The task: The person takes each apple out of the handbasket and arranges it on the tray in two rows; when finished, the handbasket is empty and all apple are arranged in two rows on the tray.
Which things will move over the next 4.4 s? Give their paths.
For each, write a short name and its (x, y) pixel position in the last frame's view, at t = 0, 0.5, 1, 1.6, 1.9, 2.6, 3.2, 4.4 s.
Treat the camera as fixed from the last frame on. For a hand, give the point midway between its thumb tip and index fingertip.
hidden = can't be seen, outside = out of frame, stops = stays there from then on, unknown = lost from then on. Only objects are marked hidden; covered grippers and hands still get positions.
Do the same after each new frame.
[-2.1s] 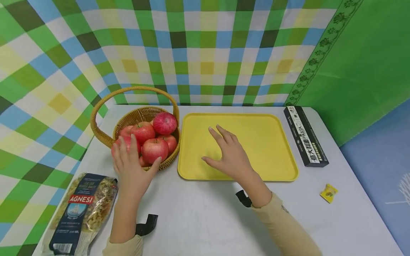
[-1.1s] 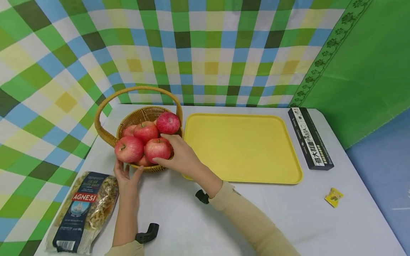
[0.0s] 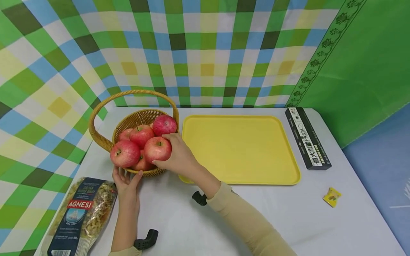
red apple: (158, 150) (186, 129) (200, 119) (199, 125) stops
right hand: (160, 149) (189, 129) (203, 119) (202, 125) (201, 125) (202, 123) (189, 126) (134, 153)

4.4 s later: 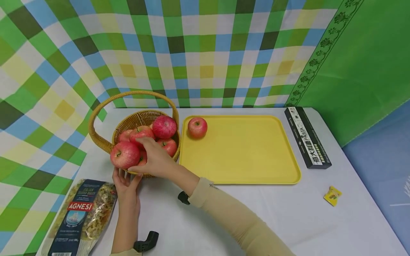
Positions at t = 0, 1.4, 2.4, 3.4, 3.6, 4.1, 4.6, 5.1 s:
red apple: (125, 155) (126, 156) (152, 146) (222, 124) (223, 126) (223, 130) (219, 125) (219, 125)
right hand: (133, 154) (129, 156) (158, 148) (227, 125) (228, 127) (230, 132) (230, 131) (216, 129)

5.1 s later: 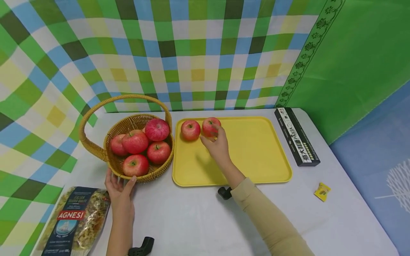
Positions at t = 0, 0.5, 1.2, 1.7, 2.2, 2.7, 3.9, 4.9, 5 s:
dark pinkish-red apple: (157, 130) (157, 130) (157, 130) (155, 127) (154, 125) (150, 121) (149, 120) (218, 122) (230, 119)
right hand: (209, 130) (184, 135) (164, 134) (162, 133) (158, 129) (154, 120) (153, 121) (225, 123) (235, 121)

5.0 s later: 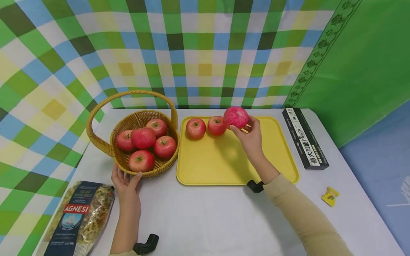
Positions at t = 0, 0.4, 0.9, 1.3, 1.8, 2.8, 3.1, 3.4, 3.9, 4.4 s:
dark pinkish-red apple: (236, 119) (244, 122) (245, 125) stops
right hand: (241, 120) (250, 122) (251, 126) (252, 124) (233, 118) (151, 131) (147, 130) (146, 130) (145, 133) (144, 134)

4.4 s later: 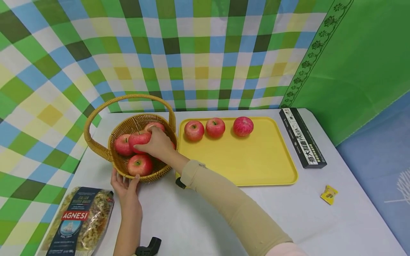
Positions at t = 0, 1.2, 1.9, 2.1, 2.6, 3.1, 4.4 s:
red apple: (140, 142) (187, 139) (265, 131) (272, 132) (274, 132) (269, 132) (268, 129)
right hand: (143, 137) (194, 138) (273, 130) (281, 131) (282, 131) (276, 131) (240, 132)

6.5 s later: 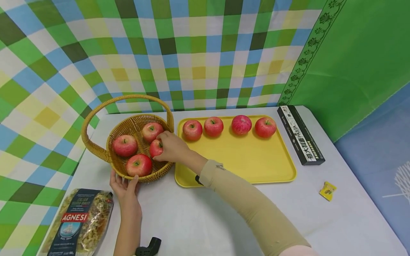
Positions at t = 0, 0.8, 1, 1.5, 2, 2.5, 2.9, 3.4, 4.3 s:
red apple: (160, 149) (184, 146) (194, 150) (195, 155) stops
right hand: (158, 148) (184, 143) (194, 149) (196, 155) (193, 155) (185, 147) (162, 153) (143, 162) (138, 164)

